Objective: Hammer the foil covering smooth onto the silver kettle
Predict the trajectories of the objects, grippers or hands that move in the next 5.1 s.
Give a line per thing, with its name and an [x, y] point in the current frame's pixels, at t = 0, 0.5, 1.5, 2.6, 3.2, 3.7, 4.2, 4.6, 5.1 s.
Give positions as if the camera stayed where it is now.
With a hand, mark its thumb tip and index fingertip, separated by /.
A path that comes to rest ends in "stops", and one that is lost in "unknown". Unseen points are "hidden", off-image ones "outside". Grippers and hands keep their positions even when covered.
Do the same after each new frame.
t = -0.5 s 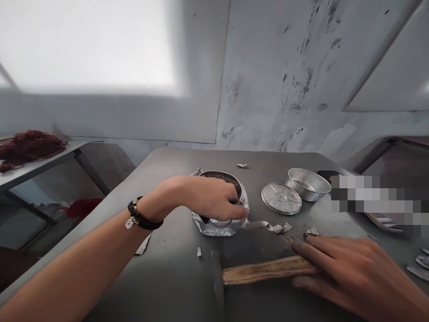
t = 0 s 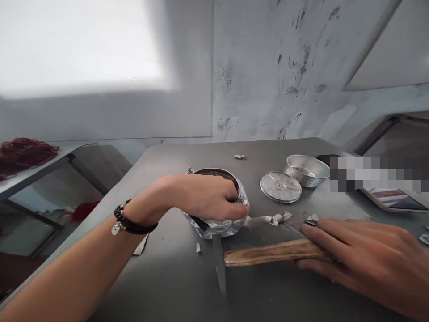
foil-covered silver kettle: [217, 209] [217, 211] [218, 216] hidden hidden [216, 197] [215, 196] [213, 195] [226, 196]
wooden-handled hammer: [267, 254] [267, 256] [269, 261] [280, 206] [279, 206] [275, 226] [273, 225] [275, 226] [274, 261]

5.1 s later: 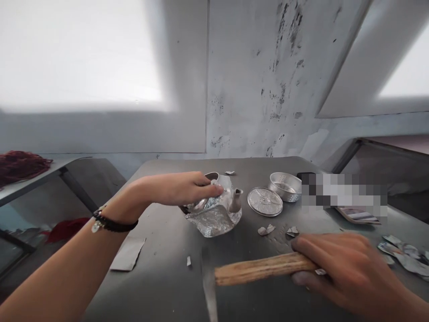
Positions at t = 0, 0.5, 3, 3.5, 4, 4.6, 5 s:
foil-covered silver kettle: [214, 209] [216, 211] [209, 199] [197, 192] [206, 204] [193, 207] [205, 200]
wooden-handled hammer: [258, 269] [258, 319] hidden [291, 299] [267, 307] [262, 260] [285, 211]
left hand: [228, 196]/[197, 201] [233, 180]/[227, 186] [193, 229]/[214, 209] [177, 207]/[188, 189] [192, 218]/[194, 199] [189, 218]/[188, 209] [208, 183]/[197, 184]
right hand: [291, 272]/[301, 263] [294, 316]/[297, 286] unknown

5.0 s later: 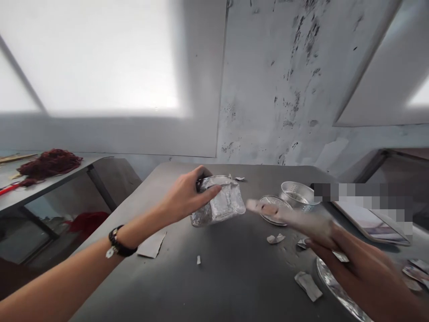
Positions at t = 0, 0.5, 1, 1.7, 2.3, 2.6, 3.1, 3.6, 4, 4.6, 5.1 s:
foil-covered silver kettle: [217, 202] [224, 199] [226, 203] [226, 203] [225, 202] [225, 202] [223, 197] [226, 200] stops
wooden-handled hammer: [295, 220] [287, 222] [275, 225] [272, 229] [282, 225] [276, 228] [308, 210] [274, 237] [279, 233] [278, 241] [282, 225]
left hand: [221, 186]/[210, 187] [222, 166]/[220, 183] [229, 172]/[226, 189] [229, 172]/[223, 190] [226, 170]/[221, 188] [226, 169]/[220, 188] [227, 164]/[223, 181] [234, 178]/[231, 181] stops
right hand: [310, 244]/[301, 236] [298, 240]/[293, 234] [296, 246]/[286, 233] [293, 248]/[284, 237] [296, 243]/[287, 232] [294, 245]/[286, 234] [310, 227]/[305, 221] [293, 251]/[284, 238] [297, 247]/[286, 234] [300, 251]/[288, 238] [302, 242]/[295, 230]

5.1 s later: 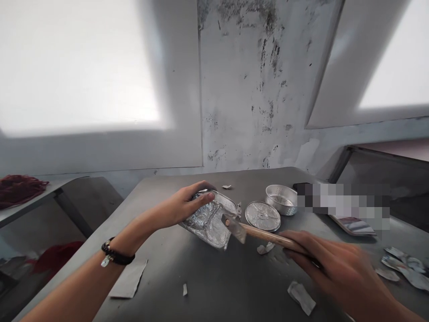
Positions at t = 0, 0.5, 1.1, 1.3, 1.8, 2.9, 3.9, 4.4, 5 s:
wooden-handled hammer: [269, 237] [291, 232] [273, 240] [273, 243] [283, 236] [273, 226] [266, 242] [265, 258] [267, 255]
right hand: [290, 253]/[282, 241] [307, 245]/[292, 229] [294, 253]/[291, 247] [294, 251]/[290, 245] [302, 245]/[292, 238] [294, 249]/[283, 231] [286, 256]/[271, 241] [284, 264]/[264, 239] [287, 266]/[271, 248]

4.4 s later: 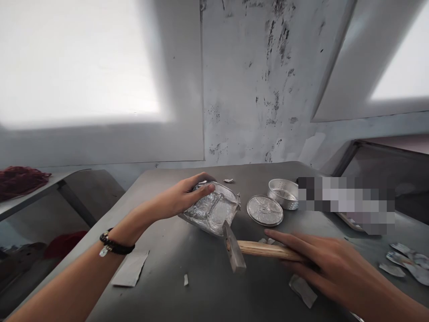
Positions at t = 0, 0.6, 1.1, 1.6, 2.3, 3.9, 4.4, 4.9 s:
wooden-handled hammer: [267, 250] [269, 248] [277, 234] [293, 207] [294, 204] [273, 213] [279, 210] [266, 221]
left hand: [217, 185]/[214, 184] [217, 183]/[214, 186] [221, 193]/[219, 188] [217, 190]/[212, 180] [218, 196]/[219, 184] [200, 189]/[218, 186] [202, 190]/[217, 184] [218, 185]/[202, 191]
right hand: [286, 257]/[266, 233] [288, 259]/[272, 242] [294, 241]/[278, 229] [318, 224]/[315, 210] [313, 222]/[315, 218] [288, 233]/[281, 226] [288, 239]/[275, 225] [287, 252]/[275, 234]

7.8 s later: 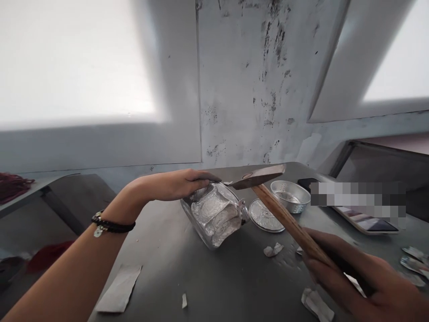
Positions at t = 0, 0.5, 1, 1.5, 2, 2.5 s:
foil-covered silver kettle: [214, 213] [219, 224] [214, 218] [207, 212] [205, 214] [213, 219]
wooden-handled hammer: hidden hidden [270, 241] [287, 220] [274, 241] [291, 241]
left hand: [215, 182]/[219, 182] [232, 191]/[229, 189] [222, 186]/[220, 186] [213, 186]/[210, 185] [216, 197]/[215, 185] [211, 199]/[218, 187]

